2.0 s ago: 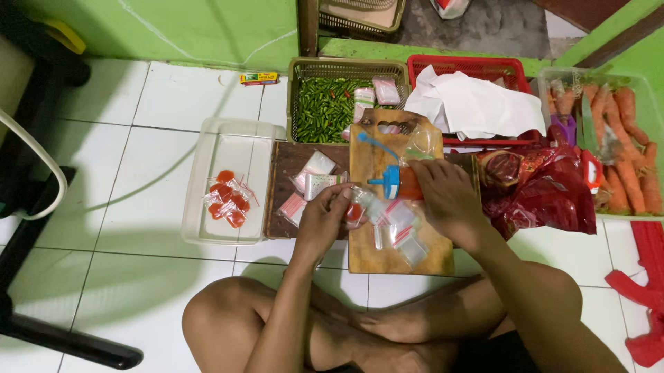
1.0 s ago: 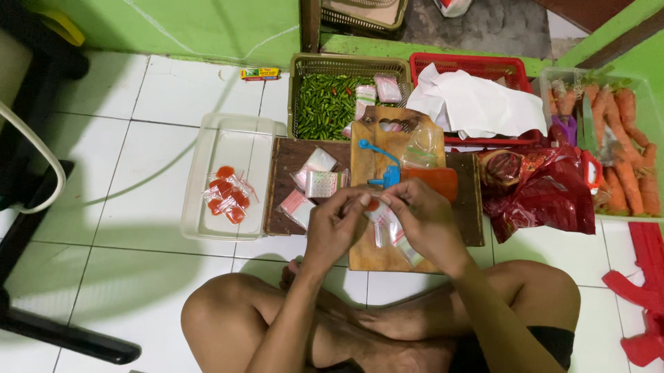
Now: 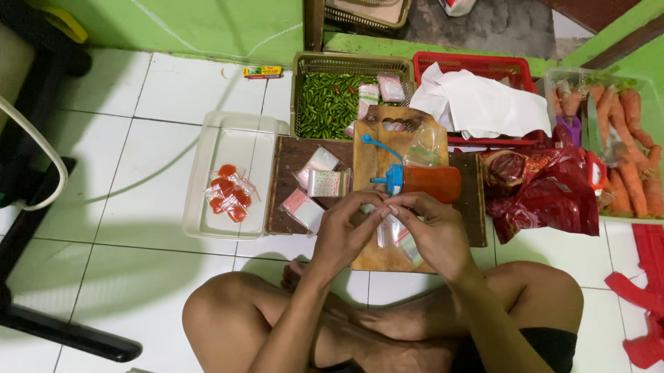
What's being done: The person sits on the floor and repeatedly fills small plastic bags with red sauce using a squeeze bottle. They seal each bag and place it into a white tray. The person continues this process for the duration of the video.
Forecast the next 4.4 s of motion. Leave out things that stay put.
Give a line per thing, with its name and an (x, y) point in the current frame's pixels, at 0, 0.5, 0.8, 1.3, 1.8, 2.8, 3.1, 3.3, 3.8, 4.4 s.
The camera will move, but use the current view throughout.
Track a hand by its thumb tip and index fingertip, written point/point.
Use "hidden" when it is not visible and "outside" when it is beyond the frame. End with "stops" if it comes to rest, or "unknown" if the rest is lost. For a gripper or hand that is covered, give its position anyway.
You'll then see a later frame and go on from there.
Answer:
small clear zip bag: (378, 210) (369, 207) (363, 201) (304, 188) (219, 220) stops
left hand: (386, 211)/(387, 204) (366, 207)/(373, 197) (349, 198)/(352, 197) (275, 191)/(266, 183) (359, 202)/(363, 196) (373, 206)/(376, 198) (378, 202)/(366, 191) (393, 222)/(386, 205) (374, 212)/(370, 215) (388, 215)/(386, 197)
right hand: (388, 207)/(387, 199) (375, 208)/(378, 197) (369, 202)/(372, 196) (300, 178)/(293, 168) (376, 205)/(361, 193) (387, 206)/(382, 196) (387, 209)/(387, 205) (393, 212)/(392, 210) (392, 211)/(401, 214) (391, 214)/(403, 216)

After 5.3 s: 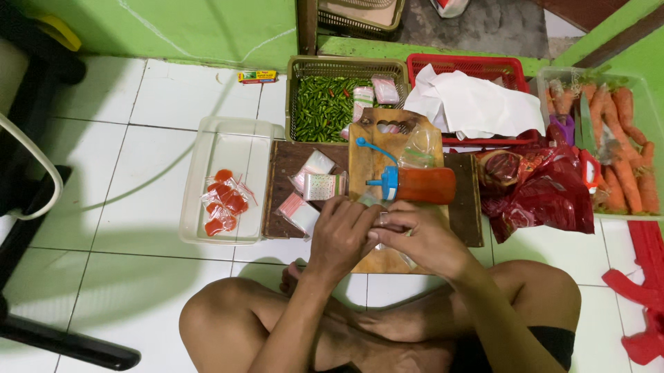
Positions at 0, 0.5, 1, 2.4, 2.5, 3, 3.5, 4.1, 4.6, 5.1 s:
red sauce squeeze bottle with blue cap: (419, 184) (419, 184) (419, 184) (408, 192) (409, 192) (424, 183) stops
small clear zip bag: (378, 220) (375, 216) (370, 216) (363, 220) (363, 220) (357, 210) (367, 204) (372, 208) (368, 209) (299, 201)
left hand: (387, 222)/(380, 208) (384, 221)/(387, 202) (384, 223)/(382, 197) (366, 210)/(370, 203) (366, 209)/(369, 201) (352, 193)/(357, 192) (373, 210)/(362, 184) (371, 213)/(373, 204) (362, 203)/(370, 196) (266, 197)/(268, 184)
right hand: (374, 235)/(374, 227) (378, 222)/(375, 225) (382, 222)/(374, 215) (426, 186)/(405, 180) (426, 185)/(406, 180) (424, 203)/(422, 165) (381, 201)/(382, 194) (379, 209)/(381, 204) (372, 207)/(375, 199) (294, 186)/(289, 178)

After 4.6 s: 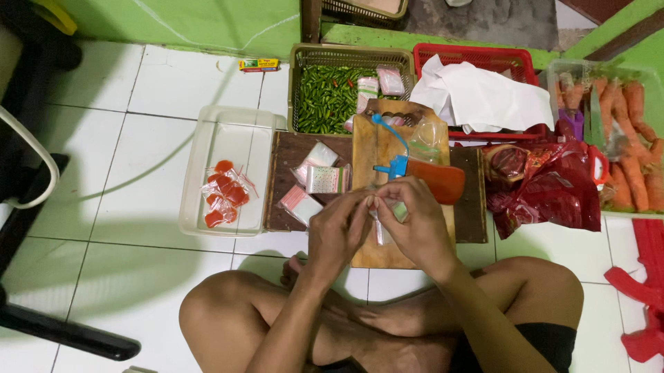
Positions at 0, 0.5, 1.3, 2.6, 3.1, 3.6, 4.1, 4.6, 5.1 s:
small clear zip bag: (372, 204) (302, 195) (277, 194) stops
left hand: (368, 198)/(377, 191) (269, 190)/(272, 177) (355, 202)/(358, 194) (387, 208)/(379, 205) (381, 203)/(380, 191) (398, 222)/(391, 206) (389, 213)/(384, 212) (388, 222)/(382, 204) (388, 210)/(380, 191)
right hand: (378, 202)/(381, 194) (298, 180)/(292, 172) (370, 205)/(371, 203) (385, 203)/(376, 186) (401, 199)/(396, 186) (396, 216)/(391, 209) (396, 213)/(402, 212) (392, 215)/(399, 202) (390, 219)/(387, 201)

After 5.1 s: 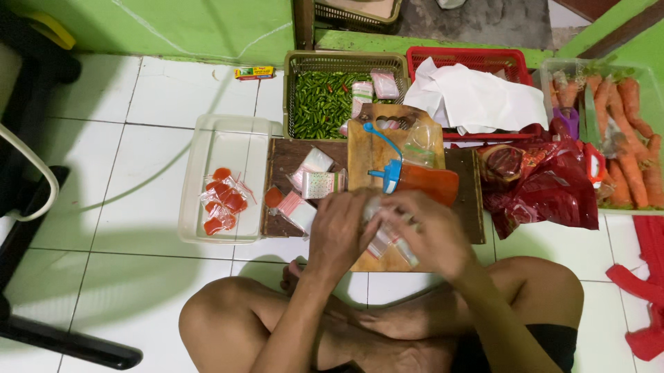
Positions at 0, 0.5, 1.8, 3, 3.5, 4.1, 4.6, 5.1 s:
small clear zip bag: (273, 198) (273, 198) (273, 198) (273, 198) (272, 201) (270, 204) (274, 206) (256, 215)
small clear zip bag: (371, 208) (358, 201) (356, 207) (364, 205) (298, 203) (224, 214) stops
left hand: (383, 212)/(374, 193) (367, 208)/(354, 190) (350, 190)/(355, 189) (359, 202)/(367, 195) (258, 197)/(268, 186) (265, 210)/(259, 203) (259, 210)/(258, 208) (250, 190)/(231, 175)
right hand: (385, 221)/(381, 203) (424, 198)/(416, 164) (425, 204)/(424, 162) (367, 203)/(369, 196) (286, 186)/(278, 179) (275, 202)/(272, 195) (272, 206)/(269, 196) (345, 195)/(342, 190)

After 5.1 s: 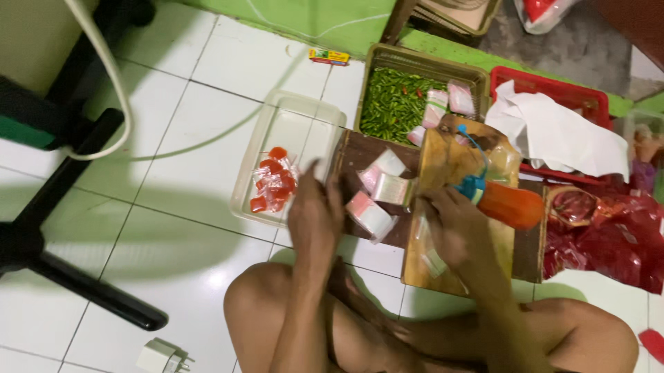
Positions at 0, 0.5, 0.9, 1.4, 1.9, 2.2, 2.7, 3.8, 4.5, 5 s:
small clear zip bag: (314, 202) (291, 207) stops
small clear zip bag: hidden hidden hidden (453, 222) (478, 237) (467, 231) (476, 233) (457, 219) (465, 227) (443, 208)
left hand: (334, 179)/(315, 159) (449, 218)/(436, 203) (427, 197)/(419, 195) (448, 216)/(435, 226) (488, 247)/(476, 241) (472, 235)/(471, 216) (472, 241)/(463, 235) (460, 228)/(465, 205) (478, 235)/(483, 211) (453, 219)/(446, 196)
right hand: (422, 205)/(420, 199) (452, 229)/(448, 224) (431, 242)/(430, 240) (465, 238)/(462, 228) (486, 239)/(485, 229) (471, 240)/(468, 236) (485, 238)/(474, 240) (467, 220)/(473, 214) (471, 228)/(461, 229) (483, 214)/(504, 177)

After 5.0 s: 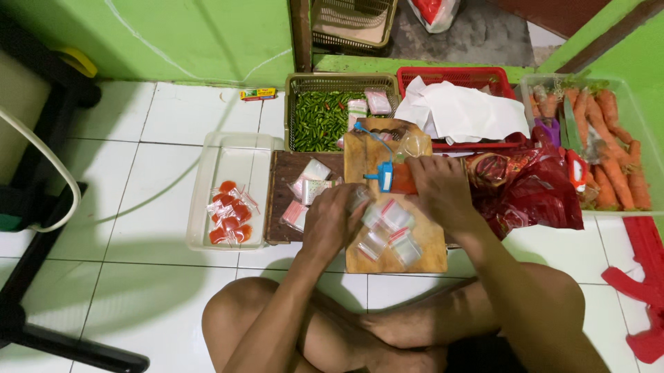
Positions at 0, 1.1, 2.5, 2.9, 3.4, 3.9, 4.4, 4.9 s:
red sauce squeeze bottle with blue cap: (412, 178) (402, 191) (418, 183) stops
small clear zip bag: (358, 199) (356, 217) (367, 199) (365, 201) (361, 202) (326, 200) (226, 223) (226, 223)
left hand: (367, 207)/(359, 189) (364, 199)/(367, 200) (370, 202)/(366, 179) (361, 189)/(365, 191) (351, 194)/(357, 193) (310, 189)/(314, 186) (299, 190)/(294, 193) (351, 193)/(352, 193)
right hand: (407, 197)/(411, 161) (420, 184)/(404, 179) (380, 191)/(380, 188) (377, 194)/(375, 192) (361, 197)/(366, 193) (315, 189)/(312, 180) (310, 185)/(309, 182) (365, 208)/(363, 210)

